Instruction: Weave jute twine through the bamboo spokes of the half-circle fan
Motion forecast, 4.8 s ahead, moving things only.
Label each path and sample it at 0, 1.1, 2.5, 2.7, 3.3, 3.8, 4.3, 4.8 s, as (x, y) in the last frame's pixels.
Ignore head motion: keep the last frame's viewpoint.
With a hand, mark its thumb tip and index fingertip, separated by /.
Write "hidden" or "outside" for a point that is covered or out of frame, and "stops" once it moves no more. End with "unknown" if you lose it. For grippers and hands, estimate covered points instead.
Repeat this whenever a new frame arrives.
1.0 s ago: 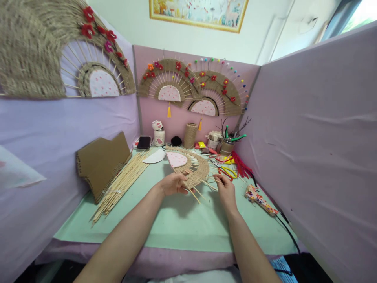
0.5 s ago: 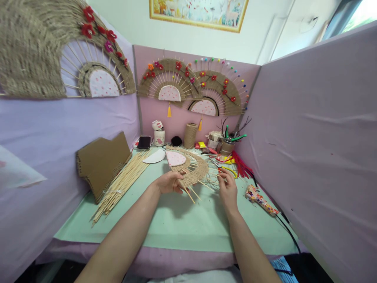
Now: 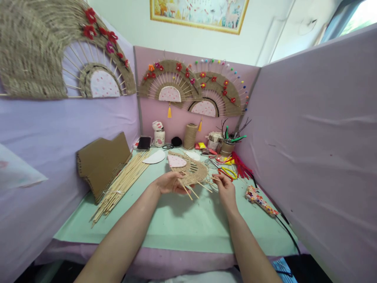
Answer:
half-circle bamboo and jute fan: (188, 168) (183, 168) (177, 173) stops
left hand: (183, 178)/(193, 177) (174, 163)/(179, 165) (166, 168)/(169, 168) stops
right hand: (216, 177)/(214, 177) (208, 181)/(207, 183) (203, 184)/(202, 187) (204, 184)/(203, 186) (209, 180)/(208, 183) stops

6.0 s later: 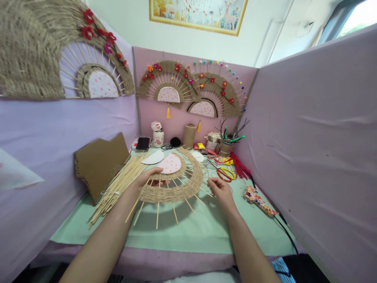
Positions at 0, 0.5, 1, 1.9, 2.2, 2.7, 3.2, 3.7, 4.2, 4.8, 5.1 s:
half-circle bamboo and jute fan: (176, 176) (173, 174) (176, 177) (178, 181) (178, 182) (177, 182) (176, 182) (176, 183) (176, 184) (175, 186) (169, 177)
loose jute twine strand: (209, 178) (209, 180) (211, 182) (212, 182) (213, 182) (213, 182) (214, 180) (215, 181) (215, 181) (215, 185) (214, 180)
right hand: (209, 180)/(208, 183) (213, 180)/(208, 177) (209, 182)/(206, 183) (211, 179)/(209, 182) (213, 179)/(211, 177) (213, 180)/(211, 178) (217, 179)/(215, 177) (217, 179)/(215, 178) (218, 178)/(217, 177) (215, 178)/(215, 180) (206, 161)/(206, 162)

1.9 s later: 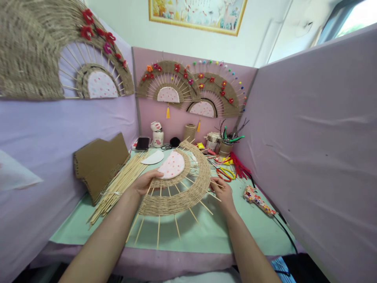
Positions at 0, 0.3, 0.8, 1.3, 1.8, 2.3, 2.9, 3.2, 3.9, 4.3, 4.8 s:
half-circle bamboo and jute fan: (178, 181) (178, 182) (177, 182) (176, 182) (176, 183) (176, 184) (175, 186) (169, 177) (164, 175) stops
loose jute twine strand: (212, 182) (213, 182) (213, 182) (214, 180) (214, 181) (215, 181) (215, 185) (214, 179) (208, 172) stops
right hand: (210, 179)/(209, 182) (213, 179)/(211, 177) (213, 180)/(211, 178) (217, 179)/(215, 177) (217, 179)/(215, 177) (218, 178)/(217, 177) (215, 178)/(215, 180) (206, 161)/(206, 162) (199, 156)/(199, 157) (197, 152)/(196, 151) (193, 155)/(193, 156)

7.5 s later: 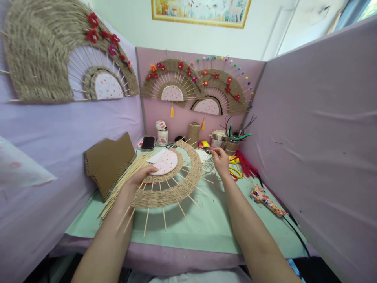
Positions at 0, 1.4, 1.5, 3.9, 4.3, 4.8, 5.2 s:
loose jute twine strand: (210, 167) (210, 167) (210, 167) (208, 170) (213, 177) stops
right hand: (212, 151)/(212, 151) (210, 152)/(210, 154) (210, 152)/(209, 154) (208, 162)/(202, 156) (207, 170)/(198, 156) (203, 161)/(198, 152) (204, 159)/(202, 159)

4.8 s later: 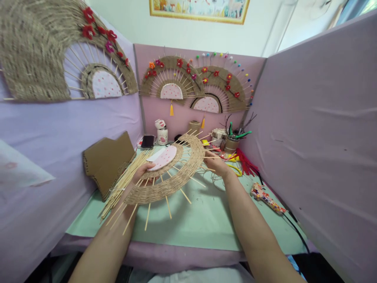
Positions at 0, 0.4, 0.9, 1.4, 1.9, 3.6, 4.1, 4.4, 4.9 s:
half-circle bamboo and jute fan: (169, 169) (172, 171) (172, 173) (173, 177) (173, 177) (174, 173) (169, 170) (165, 169) (160, 166)
loose jute twine strand: (212, 175) (212, 175) (212, 168) (215, 165) (214, 166) (213, 173) (214, 169) (213, 167) (204, 168)
left hand: (155, 165)/(161, 162) (157, 167)/(163, 165) (158, 168)/(164, 165) (161, 170)/(166, 167) (161, 170)/(165, 168) (160, 167)/(168, 156) unknown
right hand: (203, 160)/(198, 150) (204, 158)/(202, 157) (214, 147)/(214, 149) (218, 146)/(218, 147) (214, 148)/(215, 149) (202, 154)/(201, 158) (206, 151)/(205, 155) (210, 149)/(207, 150) unknown

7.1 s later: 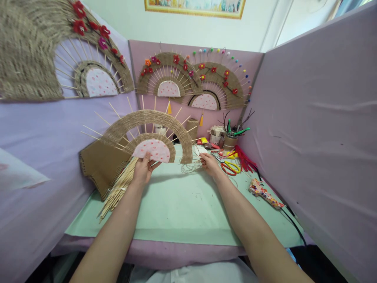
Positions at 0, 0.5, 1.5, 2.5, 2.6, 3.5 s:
half-circle bamboo and jute fan: (151, 135) (151, 135) (155, 136) (155, 136) (156, 137) (177, 140)
loose jute twine strand: (194, 166) (193, 167) (193, 167) (192, 166) (192, 167) (206, 170)
left hand: (150, 152)/(149, 150) (150, 152)/(150, 150) (154, 153)/(153, 152) (152, 152)/(154, 150) (153, 153)/(156, 151) (171, 151)/(175, 150)
right hand: (200, 154)/(201, 156) (198, 157)/(198, 158) (195, 161)/(195, 163) (197, 160)/(197, 162) (196, 160)/(197, 162) (214, 165)/(215, 172)

